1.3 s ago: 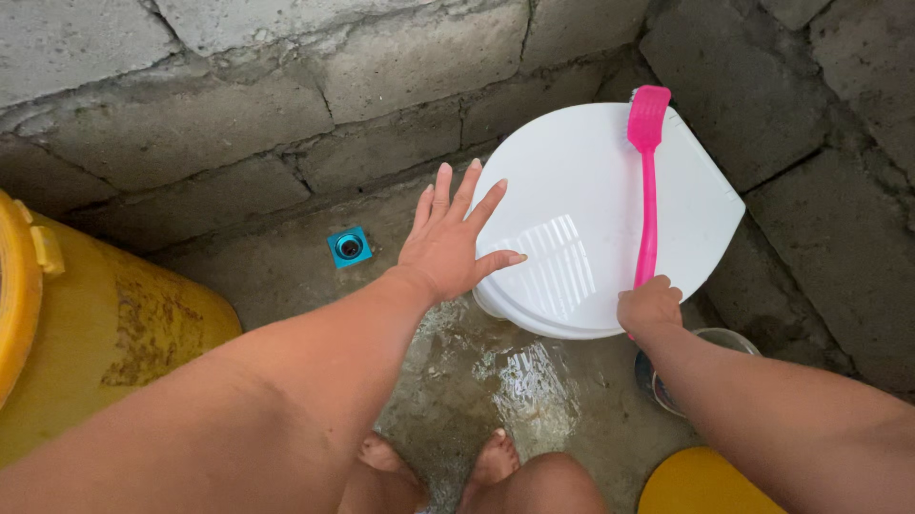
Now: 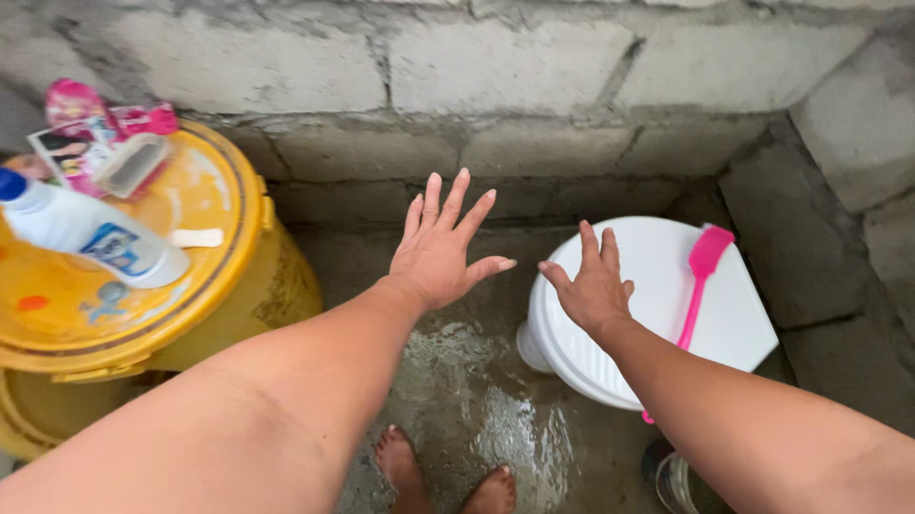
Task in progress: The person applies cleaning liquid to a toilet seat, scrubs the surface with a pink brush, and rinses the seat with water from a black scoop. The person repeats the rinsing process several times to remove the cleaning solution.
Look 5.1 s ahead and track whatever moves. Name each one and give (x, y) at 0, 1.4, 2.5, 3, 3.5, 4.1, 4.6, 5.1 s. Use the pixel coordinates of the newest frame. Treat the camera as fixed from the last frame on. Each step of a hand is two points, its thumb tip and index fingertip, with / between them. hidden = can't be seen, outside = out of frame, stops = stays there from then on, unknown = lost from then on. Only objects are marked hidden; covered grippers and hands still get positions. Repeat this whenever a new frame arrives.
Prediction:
white Tuff cleaner bottle: (100, 237) (100, 237) (100, 237) (91, 256) (107, 241) (315, 193) (438, 204) (471, 213)
blue bottle cap: (10, 184) (10, 184) (10, 184) (7, 200) (9, 162) (268, 107) (427, 122) (475, 128)
left hand: (508, 265)/(491, 191) (148, 215)/(92, 164) (31, 217)/outside (20, 219)/outside (44, 180)/(10, 159) (298, 132)/(276, 106) (436, 157)/(428, 114) (484, 165)/(474, 121)
right hand: (543, 267)/(589, 223) (225, 253)/(228, 155) (94, 269)/(70, 188) (64, 280)/(65, 229) (71, 252)/(85, 213) (296, 201)/(306, 163) (424, 209)/(434, 173) (458, 216)/(470, 174)

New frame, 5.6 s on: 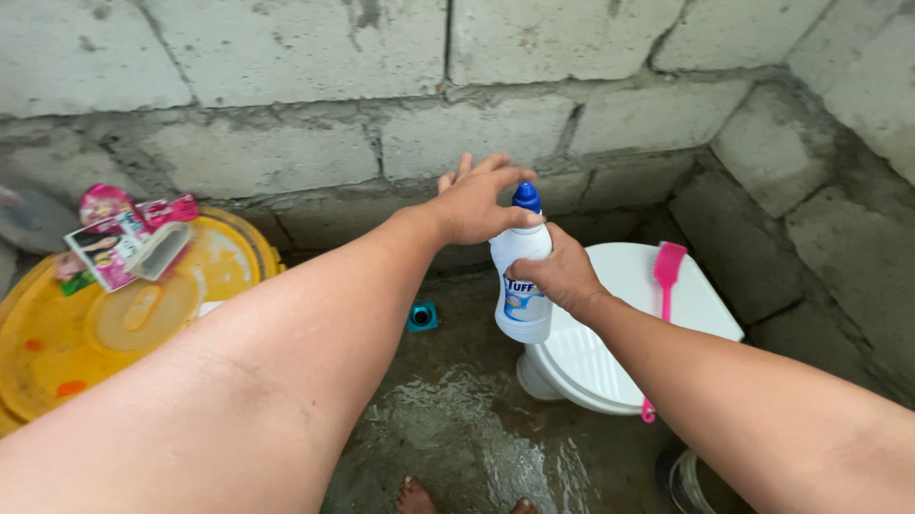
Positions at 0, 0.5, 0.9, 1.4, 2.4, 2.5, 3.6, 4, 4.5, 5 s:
white Tuff cleaner bottle: (522, 277) (576, 295) (616, 308) (661, 315) (724, 350) (715, 333) (650, 258) (604, 243) (523, 225) (438, 208)
blue bottle cap: (526, 197) (573, 207) (620, 218) (655, 210) (659, 188) (659, 185) (646, 166) (589, 154) (506, 142) (411, 126)
left hand: (535, 225)/(531, 182) (586, 221)/(554, 191) (625, 243)/(610, 204) (672, 226)/(634, 211) (670, 209)/(638, 192) (670, 207)/(638, 188) (651, 196)/(623, 175) (608, 181)/(570, 148) (526, 160)/(489, 136) (424, 148)/(397, 131)
right hand: (512, 272)/(519, 241) (562, 288)/(573, 263) (600, 295)/(608, 270) (644, 304)/(656, 275) (693, 310)/(707, 312) (696, 297)/(708, 299) (634, 251)/(647, 222) (589, 238)/(599, 205) (506, 226)/(514, 174) (421, 210)/(426, 161)

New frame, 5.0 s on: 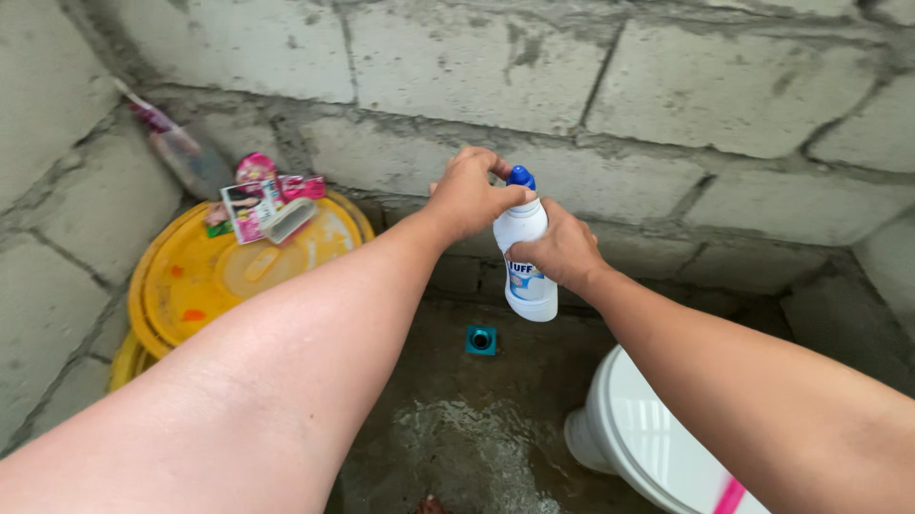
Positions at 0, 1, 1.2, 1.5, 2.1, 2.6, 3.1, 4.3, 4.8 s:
white Tuff cleaner bottle: (526, 258) (329, 244) (304, 250) (271, 256) (247, 279) (252, 286) (260, 283) stops
blue bottle cap: (522, 178) (291, 172) (264, 180) (232, 194) (210, 224) (222, 238) stops
left hand: (529, 201)/(507, 178) (292, 192)/(273, 174) (268, 198)/(251, 180) (236, 212)/(215, 190) (212, 241)/(195, 216) (218, 255)/(209, 232) (224, 256)/(208, 231) (399, 221)/(363, 175) (518, 243)/(486, 188)
right hand: (510, 257)/(527, 212) (295, 246)/(297, 201) (271, 254)/(267, 211) (246, 262)/(235, 227) (220, 286)/(209, 251) (231, 297)/(222, 242) (240, 307)/(229, 234) (401, 285)/(417, 205) (504, 300)/(529, 239)

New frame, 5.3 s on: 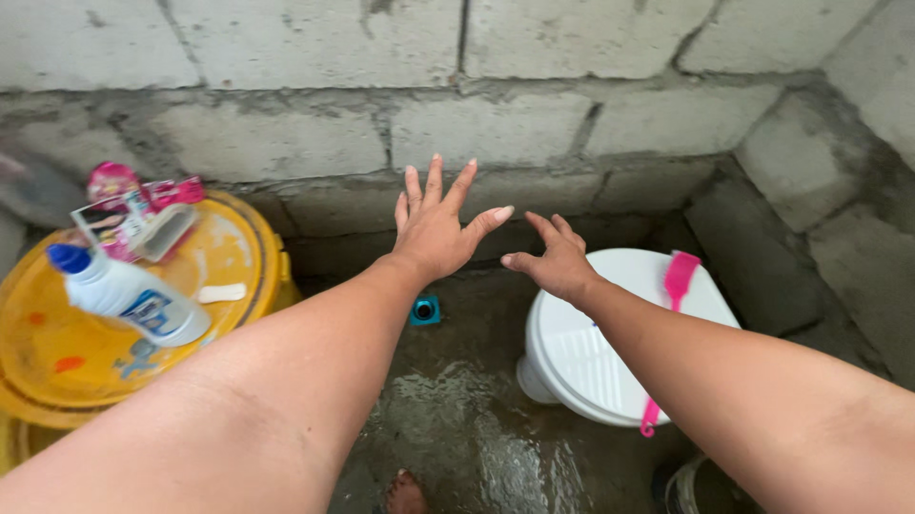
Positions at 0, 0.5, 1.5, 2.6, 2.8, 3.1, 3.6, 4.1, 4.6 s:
pink long-handled brush: (675, 308) (675, 308) (675, 308) (675, 308) (675, 308) (695, 342) (708, 338) (733, 359) (715, 390)
left hand: (506, 215)/(469, 161) (581, 241)/(552, 181) (650, 308)/(632, 254) (629, 329)/(616, 286) (625, 329)/(613, 287) (621, 330)/(607, 289) (632, 323)/(615, 277) (645, 318)/(625, 263) (646, 312)/(623, 254)
right hand: (506, 264)/(532, 215) (592, 280)/(624, 241) (675, 357)/(701, 343) (662, 380)/(683, 381) (659, 378)/(680, 382) (664, 382)/(681, 385) (681, 364)/(697, 368) (697, 393)/(702, 371) (685, 431)/(683, 374)

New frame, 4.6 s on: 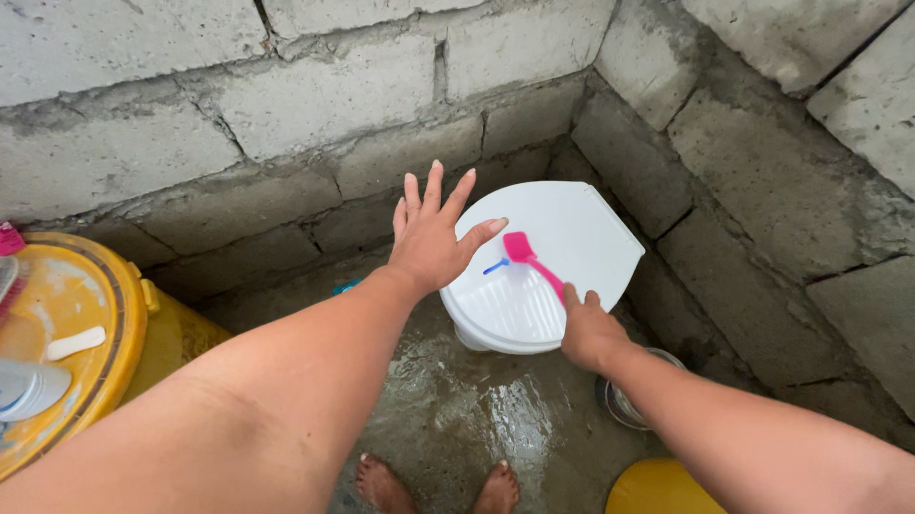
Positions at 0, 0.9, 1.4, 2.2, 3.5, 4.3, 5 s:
pink long-handled brush: (552, 278) (519, 288) (515, 301) (543, 286) (524, 275) (525, 329) (524, 336)
left hand: (500, 225)/(470, 173) (486, 213)/(454, 159) (478, 216)/(449, 163) (482, 218)/(454, 165) (490, 230)/(462, 176) (483, 231)/(454, 175) (469, 211)/(451, 165)
right hand: (582, 334)/(572, 281) (568, 354)/(548, 295) (576, 381)/(548, 320) (590, 351)/(576, 300) (564, 338)/(547, 292) (585, 405)/(553, 348) (604, 418)/(559, 361)

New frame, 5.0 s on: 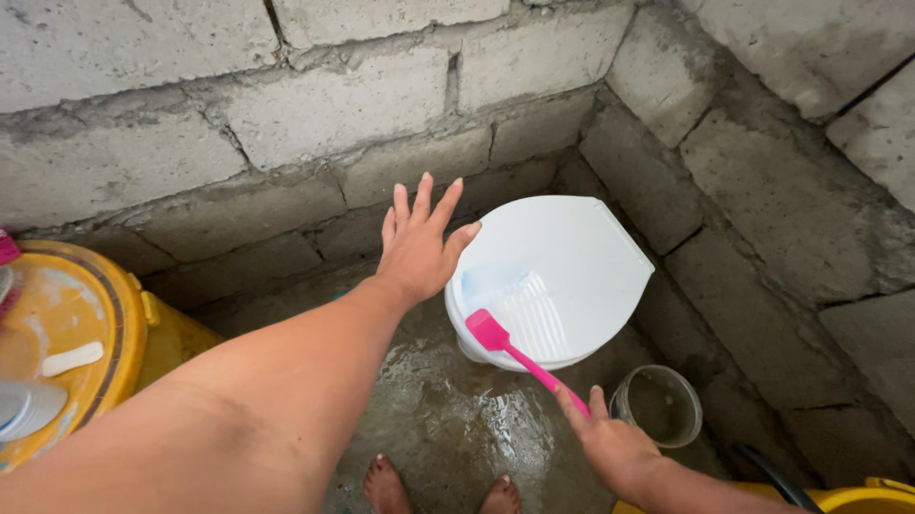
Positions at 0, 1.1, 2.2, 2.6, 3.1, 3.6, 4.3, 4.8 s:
pink long-handled brush: (530, 366) (610, 298) (539, 337) (518, 313) (504, 317) (527, 299) (560, 266) (580, 244)
left hand: (476, 231)/(459, 184) (501, 232)/(490, 189) (506, 222)/(498, 178) (484, 223)/(481, 176) (475, 218)/(478, 175) (475, 215)/(473, 172) (512, 204)/(505, 165) (536, 206)/(529, 167)
right hand: (609, 443)/(563, 383) (650, 373)/(632, 315) (613, 427)/(570, 356) (581, 391)/(546, 329) (565, 395)/(525, 334) (575, 377)/(549, 322) (619, 326)/(589, 284) (623, 316)/(603, 261)

